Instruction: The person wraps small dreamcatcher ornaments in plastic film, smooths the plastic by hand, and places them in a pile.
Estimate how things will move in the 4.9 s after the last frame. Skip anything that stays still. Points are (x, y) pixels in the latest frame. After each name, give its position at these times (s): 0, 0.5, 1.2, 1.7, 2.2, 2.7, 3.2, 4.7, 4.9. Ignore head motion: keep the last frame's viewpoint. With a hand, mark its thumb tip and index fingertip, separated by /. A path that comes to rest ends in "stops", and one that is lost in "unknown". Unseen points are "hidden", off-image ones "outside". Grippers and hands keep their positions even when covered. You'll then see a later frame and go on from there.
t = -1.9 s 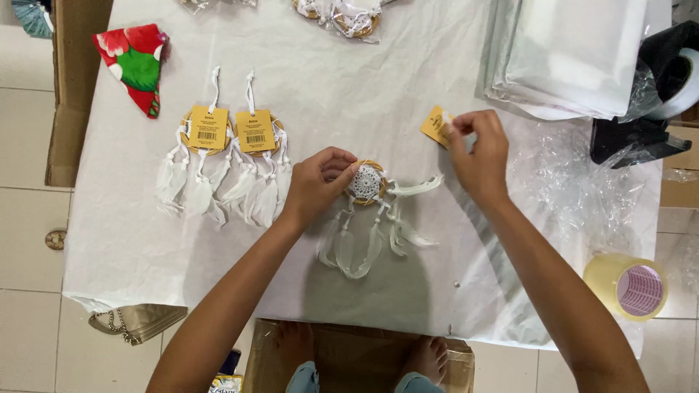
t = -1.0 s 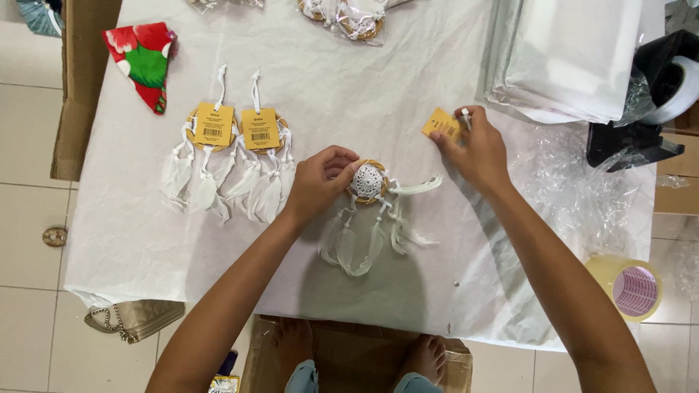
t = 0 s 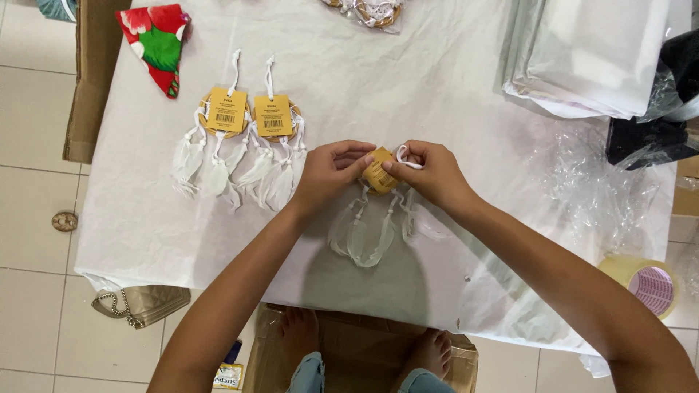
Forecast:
white feathered dreamcatcher: (379, 183) (378, 183) (377, 187) (370, 182) (365, 177) (368, 179) stops
yellow barcode tag: (380, 170) (379, 168) (380, 173) (372, 169) (366, 159) (369, 163) stops
left hand: (375, 156)/(376, 145) (373, 152)/(376, 144) (371, 163)/(373, 146) (360, 160)/(364, 148) (351, 155)/(357, 144) (352, 158)/(360, 148) (355, 162)/(361, 152) (358, 172)/(367, 163) (357, 170)/(360, 154)
right hand: (386, 168)/(396, 167) (403, 159)/(391, 148) (396, 155)/(395, 147) (407, 128)/(404, 120) (365, 165)/(358, 159) (363, 167)/(366, 166) (365, 166)/(367, 163) (371, 168)/(376, 169) (372, 168)/(372, 163)

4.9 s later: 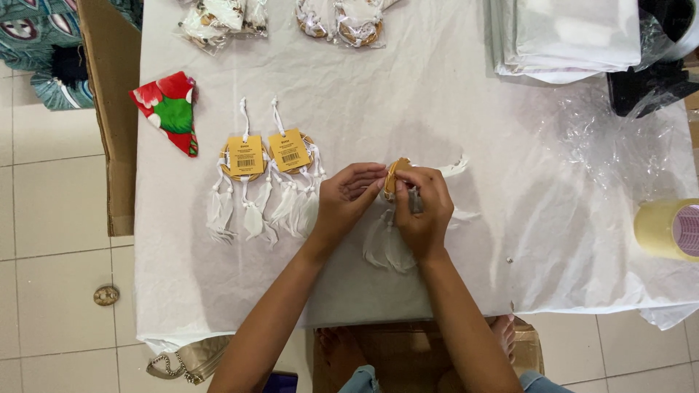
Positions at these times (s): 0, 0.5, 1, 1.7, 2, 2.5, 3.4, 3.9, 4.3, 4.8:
white feathered dreamcatcher: (398, 190) (394, 193) (394, 195) (392, 198) (393, 199) (393, 199) (392, 195) (384, 199) stops
yellow barcode tag: (396, 176) (392, 180) (389, 183) (389, 184) (388, 186) (386, 185) (387, 182) (379, 188) (384, 191) (380, 186)
left hand: (383, 182)/(382, 166) (382, 182)/(379, 172) (381, 184)/(377, 175) (387, 188)/(380, 180) (386, 189)/(377, 182) (376, 186)/(367, 182) (379, 181)/(376, 170) (370, 184)/(367, 183) (360, 176)/(357, 174) (357, 173)/(352, 170)
right hand: (399, 177)/(397, 172) (394, 181)/(391, 178) (394, 182)/(394, 181) (396, 185)/(391, 184) (397, 185)/(396, 181) (396, 184)/(393, 183) (392, 182)/(391, 178) (386, 185)/(386, 181) (389, 183)/(394, 183) (387, 185)/(387, 181)

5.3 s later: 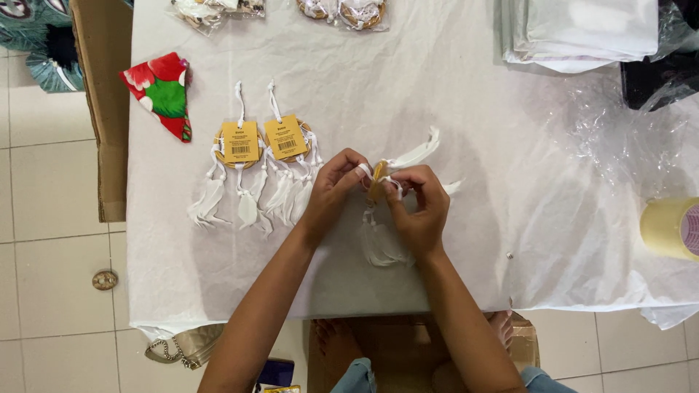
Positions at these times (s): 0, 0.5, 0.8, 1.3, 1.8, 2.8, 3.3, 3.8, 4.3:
white feathered dreamcatcher: (380, 191) (382, 188) (384, 192) (393, 191) stops
yellow barcode tag: (377, 181) (382, 175) (381, 189) (389, 189) (392, 176) (391, 190) stops
left hand: (363, 167)/(367, 168) (371, 174)/(380, 174) (367, 171)/(382, 175) (378, 181)/(386, 169) (387, 183)/(390, 167) (382, 181)/(385, 174) (382, 180)/(385, 172) (381, 174)/(387, 170) (386, 184)/(386, 177)

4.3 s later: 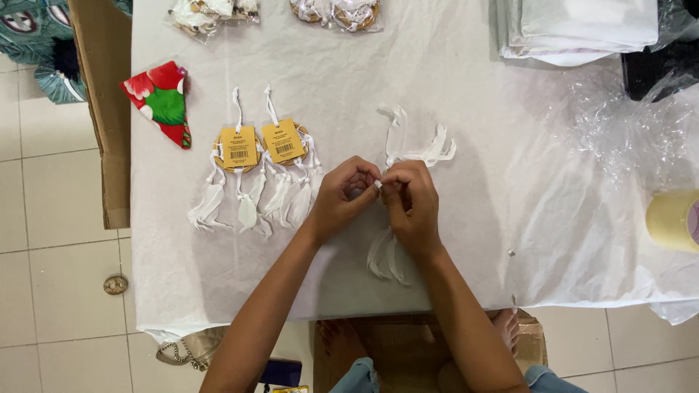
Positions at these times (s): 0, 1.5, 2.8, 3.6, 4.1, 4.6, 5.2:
white feathered dreamcatcher: (394, 195) (395, 195) (390, 194) (384, 202) (382, 205) stops
yellow barcode tag: (392, 188) (393, 185) (390, 186) (385, 194) (383, 199) stops
left hand: (383, 186)/(383, 179) (379, 179)/(382, 172) (372, 173)/(373, 169) (371, 172)/(361, 148) (361, 166)/(352, 149) (355, 156)/(349, 152) (347, 155)/(341, 151)
right hand: (385, 179)/(384, 180) (383, 181)/(387, 180) (384, 184)/(391, 166) (382, 186)/(387, 169) (379, 190)/(381, 174) (374, 188)/(373, 175) (373, 192)/(376, 181)

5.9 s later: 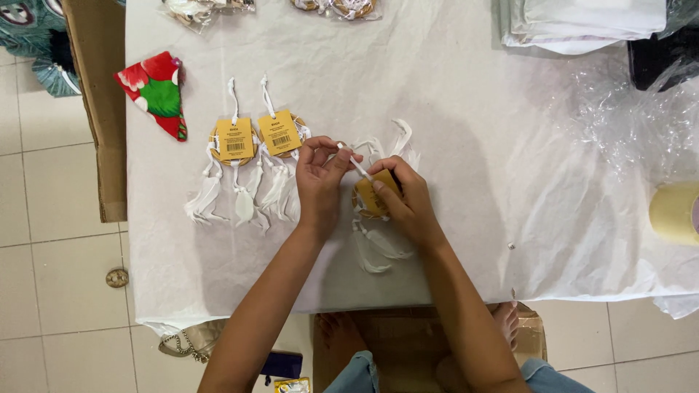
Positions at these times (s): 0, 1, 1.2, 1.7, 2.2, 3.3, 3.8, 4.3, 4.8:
white feathered dreamcatcher: (377, 201) (372, 199) (369, 200) (372, 199) (371, 201) (368, 200) (370, 204) (377, 182) (352, 163)
yellow barcode tag: (378, 193) (371, 191) (367, 193) (370, 191) (370, 194) (366, 193) (367, 198) (376, 176) (344, 152)
left hand: (346, 149)/(332, 144) (344, 145)/(331, 142) (339, 143)/(323, 142) (355, 156)/(328, 117) (363, 164)/(346, 132) (348, 148)/(323, 130) (360, 152)/(334, 135) (374, 194)/(372, 180) (359, 193)/(351, 148)
right hand: (377, 182)/(369, 174) (360, 181)/(367, 168) (356, 186)/(360, 172) (359, 183)/(365, 167) (361, 181)/(369, 172) (360, 184)/(363, 168) (358, 183)/(361, 181) (390, 145)/(388, 148) (356, 118)/(361, 114)

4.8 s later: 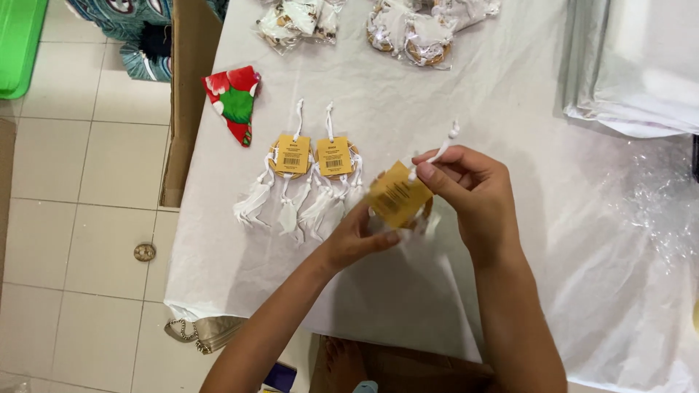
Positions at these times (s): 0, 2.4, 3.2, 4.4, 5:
white feathered dreamcatcher: (402, 204) (371, 148) stops
yellow barcode tag: (399, 194) (373, 136) stops
small clear plastic bag: hidden hidden (480, 210) (492, 258) (472, 256)
left hand: (404, 235)/(403, 189) (398, 348)/(398, 343) (477, 213)/(477, 205) (491, 223)/(494, 218) (468, 215)/(469, 207)
right hand: (418, 166)/(422, 162) outside (508, 250)/(506, 207) (642, 210)/(653, 180) (638, 204)/(643, 197)

